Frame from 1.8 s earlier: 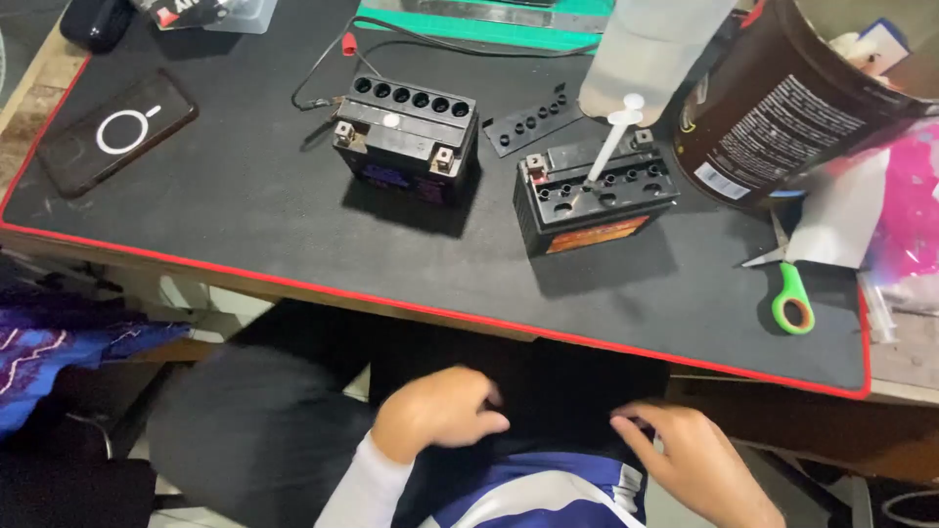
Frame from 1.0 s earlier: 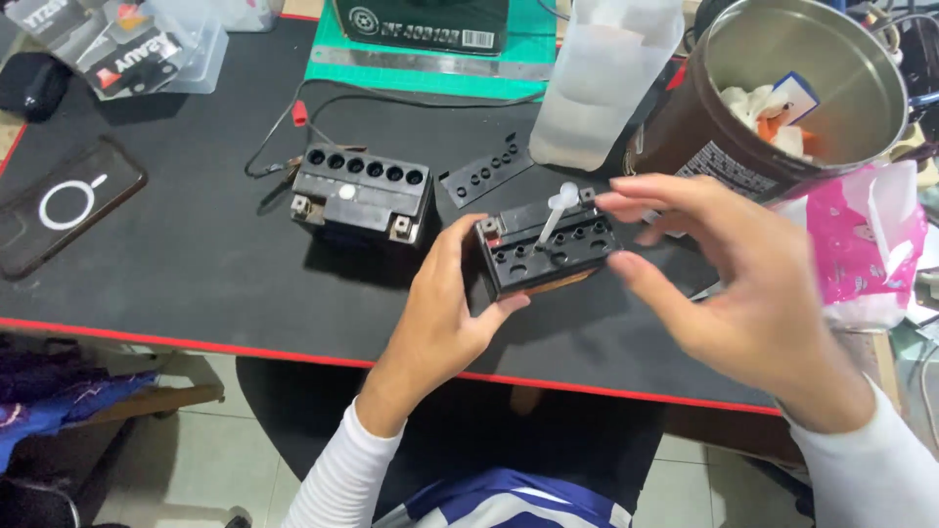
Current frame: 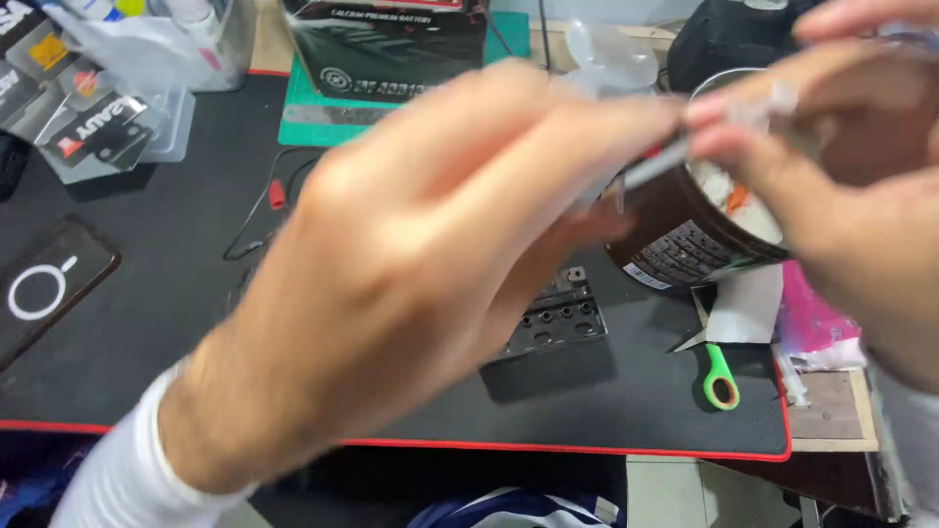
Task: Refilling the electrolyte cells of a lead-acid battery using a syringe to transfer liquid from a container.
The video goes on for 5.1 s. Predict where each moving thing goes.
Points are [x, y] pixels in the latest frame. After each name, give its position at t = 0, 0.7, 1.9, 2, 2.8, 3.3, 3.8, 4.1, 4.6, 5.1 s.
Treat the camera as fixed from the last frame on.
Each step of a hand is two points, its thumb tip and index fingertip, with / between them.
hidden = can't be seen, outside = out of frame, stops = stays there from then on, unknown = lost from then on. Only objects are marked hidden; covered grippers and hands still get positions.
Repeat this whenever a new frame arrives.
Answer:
left hand: [575, 204]/[604, 118] [581, 46]/[596, 46] outside outside outside outside outside outside outside/[603, 19] outside
right hand: [702, 130]/[744, 115] [612, 58]/[675, 23] [597, 76]/[626, 45] [595, 74]/[635, 34] [600, 62]/[685, 13] [587, 85]/[621, 35] [604, 73]/[627, 31] [604, 77]/[634, 41] [601, 79]/[668, 55] [621, 72]/[637, 40]

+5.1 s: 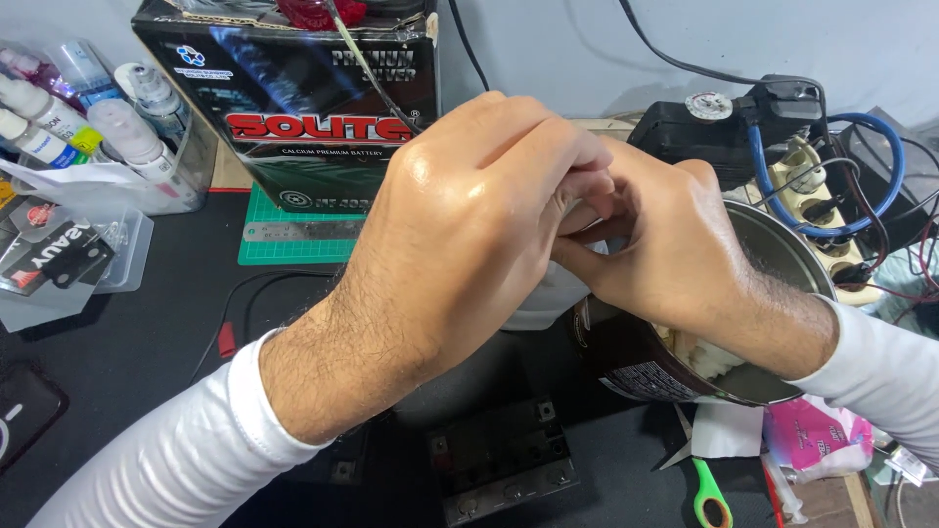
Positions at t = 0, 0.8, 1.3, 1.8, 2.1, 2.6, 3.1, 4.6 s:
clear plastic syringe: hidden [560, 222] [566, 225] hidden hidden hidden [560, 241] hidden
left hand: [574, 148]/[578, 178] [577, 141]/[573, 161] [587, 159]/[589, 169] [606, 195]/[584, 218] [629, 201]/[635, 182] [600, 174]/[604, 191] [585, 166]/[589, 195] [596, 179]/[596, 201]
right hand: [562, 238]/[572, 216] [545, 277]/[576, 155] [621, 200]/[601, 139] [656, 165]/[571, 151] [649, 216]/[565, 159] [570, 265]/[555, 256] [550, 284]/[542, 253] [563, 246]/[566, 250]

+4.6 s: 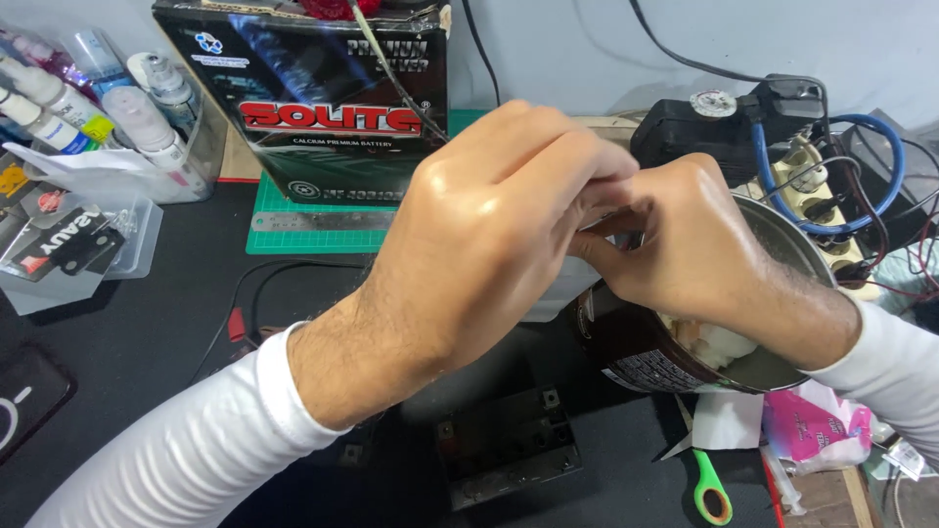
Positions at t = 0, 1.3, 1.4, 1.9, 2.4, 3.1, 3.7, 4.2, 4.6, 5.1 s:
clear plastic syringe: hidden [586, 229] [610, 223] [669, 253] [722, 350] outside outside outside stops
black battery with orange label: [508, 444] [508, 444] [508, 444] [508, 444] [508, 444] [501, 456] [496, 460] [491, 465] stops
left hand: [609, 161]/[609, 181] [618, 256]/[657, 167] [607, 306]/[633, 222] [435, 521]/[421, 464] outside/[415, 426] [468, 521]/[423, 426] stops
right hand: [571, 235]/[574, 238] [638, 204]/[573, 229] [658, 207]/[574, 239] [896, 225]/[640, 223] [866, 323]/[694, 313] outside/[499, 512] outside/[472, 506] outside/[442, 501] [492, 508]/[446, 491] [486, 521]/[448, 496]

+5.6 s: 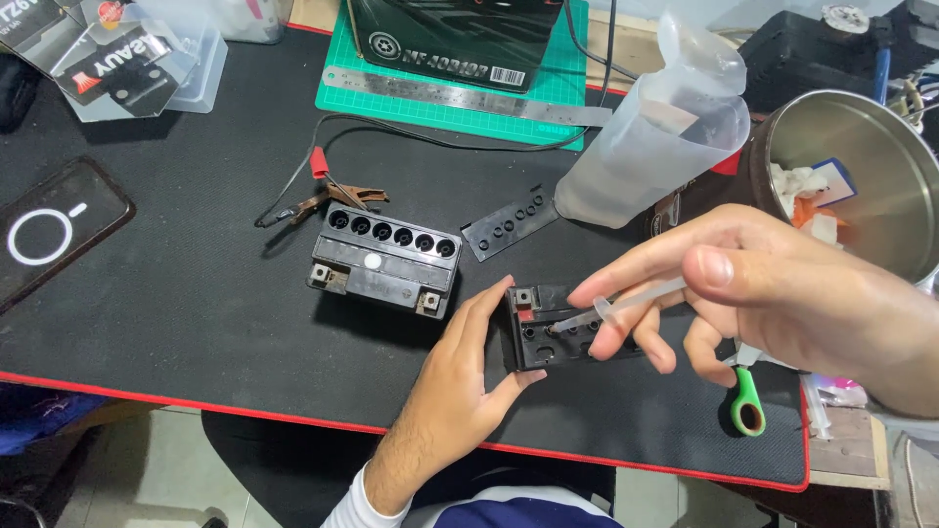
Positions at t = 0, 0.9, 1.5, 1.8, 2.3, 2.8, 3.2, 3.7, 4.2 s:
clear plastic syringe: [605, 309] [605, 316] [602, 323] [599, 324] [592, 326] [590, 327] [588, 324] [589, 316] [803, 207]
left hand: [541, 370]/[508, 282] [552, 379]/[505, 277] [561, 331]/[559, 320] [563, 333]/[557, 324] [568, 336]/[558, 324] [569, 336]/[559, 323] [570, 336]/[559, 323] [573, 339]/[559, 316] [692, 268]/[687, 200]
right hand: [691, 260]/[580, 307] [704, 278]/[581, 309] [689, 298]/[578, 325] [662, 303]/[576, 323] [631, 310]/[576, 322] [610, 324]/[569, 328] [606, 316]/[578, 321] [593, 339]/[569, 298] outside/[893, 163]

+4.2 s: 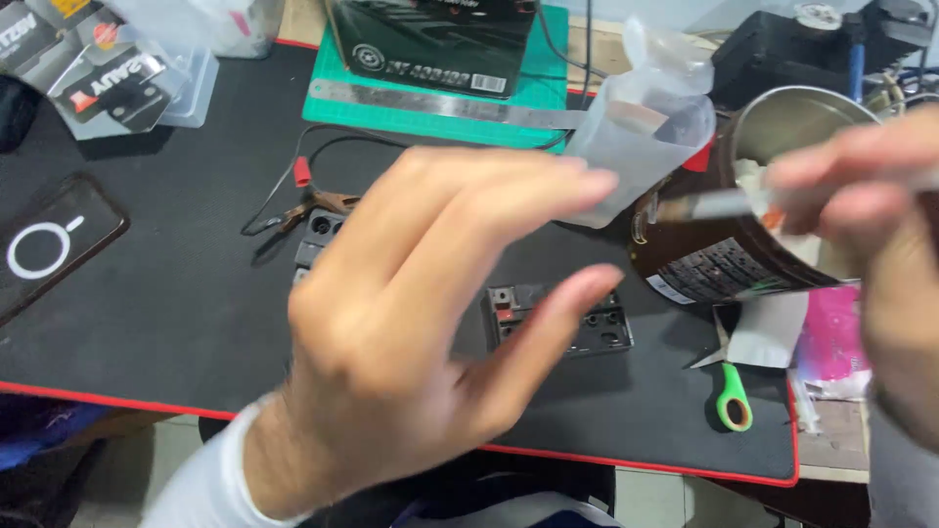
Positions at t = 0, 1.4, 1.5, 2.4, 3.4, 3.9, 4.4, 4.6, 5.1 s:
clear plastic syringe: [748, 201] hidden hidden hidden hidden [684, 69] [691, 61] [692, 58] [698, 48]
left hand: [601, 257]/[590, 194] [629, 14]/outside [607, 64]/[672, 57] [580, 87]/[662, 65] [689, 7]/outside outside/[548, 57] [563, 40]/outside [614, 60]/[601, 65] [774, 32]/outside
right hand: [866, 192]/[830, 156] [646, 98]/[682, 102] [666, 105]/[727, 118] [688, 113]/[730, 124] [653, 107]/[694, 116] [628, 107]/[668, 98] [632, 103]/[677, 91] [630, 102]/[676, 85] [704, 91]/[718, 105]

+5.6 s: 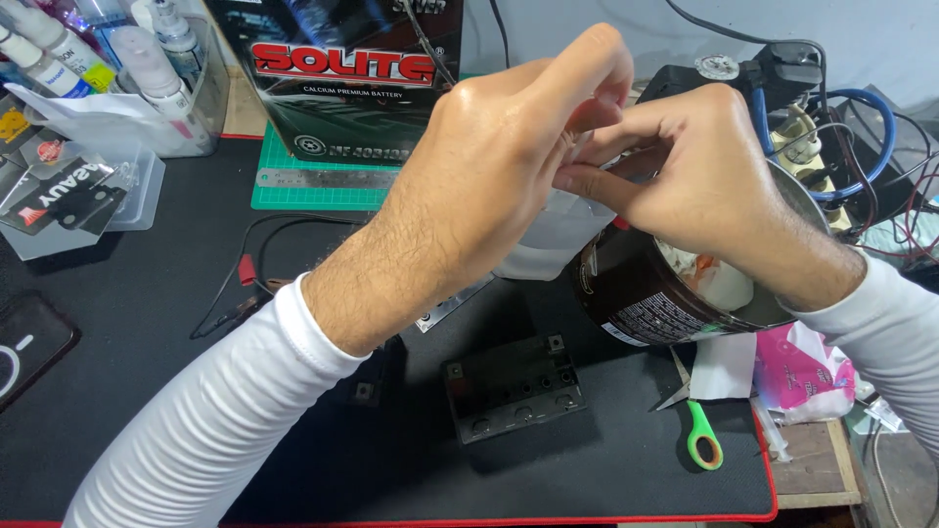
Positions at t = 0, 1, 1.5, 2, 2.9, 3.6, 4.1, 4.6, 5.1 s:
clear plastic syringe: [578, 145] [606, 154] [620, 149] [665, 144] [535, 399] [468, 414] stops
left hand: [577, 130]/[599, 108] [616, 136]/[616, 127] [602, 165]/[599, 79] [447, 390]/[436, 352] [476, 461]/[424, 367] [467, 458]/[429, 378] stops
right hand: [556, 182]/[565, 164] [578, 181]/[586, 185] [585, 172]/[609, 123] [622, 157]/[822, 19] [518, 401]/[643, 315] [468, 420]/[506, 360] [475, 420]/[506, 378] [475, 420]/[494, 390] [477, 420]/[477, 399]

